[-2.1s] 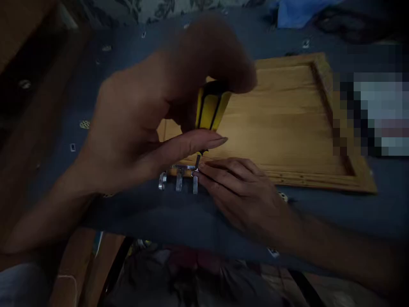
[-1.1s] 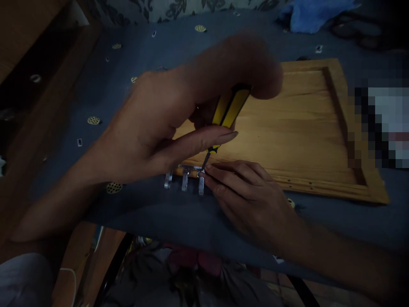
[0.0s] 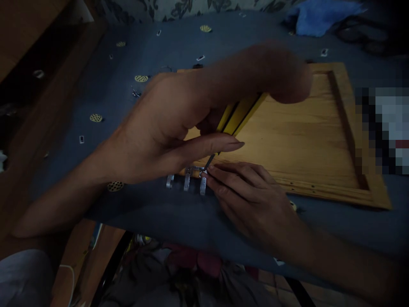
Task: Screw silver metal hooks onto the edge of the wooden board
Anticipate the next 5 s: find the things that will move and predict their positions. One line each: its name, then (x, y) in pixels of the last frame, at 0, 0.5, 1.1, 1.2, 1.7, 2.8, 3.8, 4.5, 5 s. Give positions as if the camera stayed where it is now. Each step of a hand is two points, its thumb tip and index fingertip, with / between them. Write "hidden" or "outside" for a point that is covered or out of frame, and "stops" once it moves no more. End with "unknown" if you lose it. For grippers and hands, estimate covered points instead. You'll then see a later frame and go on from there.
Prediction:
yellow and black screwdriver: (231, 126) hidden (231, 122) (233, 124) (230, 125) (228, 121) (228, 124) (226, 123) (223, 123)

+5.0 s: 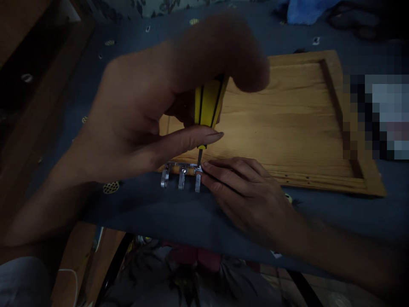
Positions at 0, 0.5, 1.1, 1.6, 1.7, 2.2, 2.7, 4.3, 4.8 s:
yellow and black screwdriver: (206, 115) (209, 120) hidden (213, 125) (214, 125) (212, 125) (212, 122) (212, 125) (207, 114)

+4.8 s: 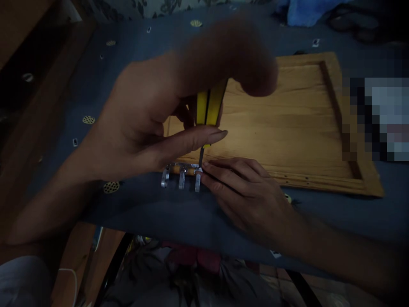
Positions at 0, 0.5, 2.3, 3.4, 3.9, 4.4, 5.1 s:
yellow and black screwdriver: (208, 115) (208, 118) hidden (206, 124) (211, 138) hidden (206, 120)

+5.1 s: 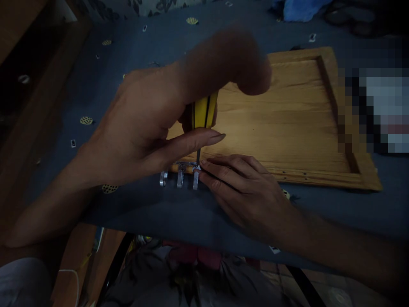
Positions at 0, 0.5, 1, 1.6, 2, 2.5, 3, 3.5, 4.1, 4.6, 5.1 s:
yellow and black screwdriver: (203, 119) (213, 124) (217, 131) (211, 125) (212, 124) (211, 120) (209, 121) (200, 111) (204, 120) (201, 124) (193, 113)
left hand: (227, 130)/(270, 81) (238, 135)/(268, 102) unknown
right hand: (209, 184)/(196, 172) (210, 185)/(195, 172) (212, 183)/(196, 171) (210, 183)/(196, 171) (211, 186)/(194, 175) (214, 185)/(196, 183) (215, 185)/(196, 183) (216, 186)/(197, 180) (212, 184)/(197, 178) (213, 185)/(195, 178) (219, 181)/(195, 179)

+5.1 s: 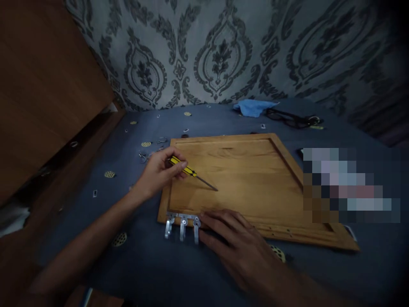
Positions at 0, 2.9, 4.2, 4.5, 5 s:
yellow and black screwdriver: (192, 173) (200, 169) stops
left hand: (195, 163)/(184, 162) (151, 162)/(155, 164) (191, 192)/(189, 193) (198, 211)/(200, 214) (202, 219)/(203, 226)

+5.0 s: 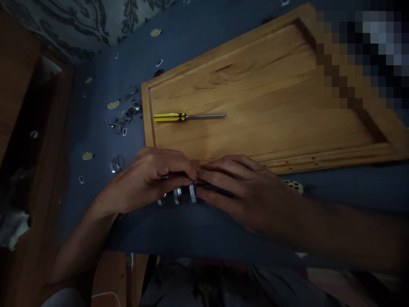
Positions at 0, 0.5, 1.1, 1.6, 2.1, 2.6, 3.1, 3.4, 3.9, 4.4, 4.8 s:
left hand: (194, 178)/(198, 186) (191, 177)/(193, 178) (191, 181)/(195, 172) (193, 179)/(199, 171) (194, 182)/(200, 173) (195, 182)/(189, 182) (197, 180)/(192, 183) (197, 192)/(196, 167) (204, 207)/(199, 162) (202, 208)/(197, 163) (202, 207)/(197, 165)
right hand: (207, 192)/(194, 189) (209, 191)/(193, 187) (209, 190)/(192, 187) (207, 191)/(192, 187) (208, 191)/(194, 187) (208, 193)/(193, 187) (208, 191)/(193, 187) (207, 191)/(195, 190) (208, 192)/(195, 191) (215, 192)/(208, 193) (209, 185)/(205, 189)

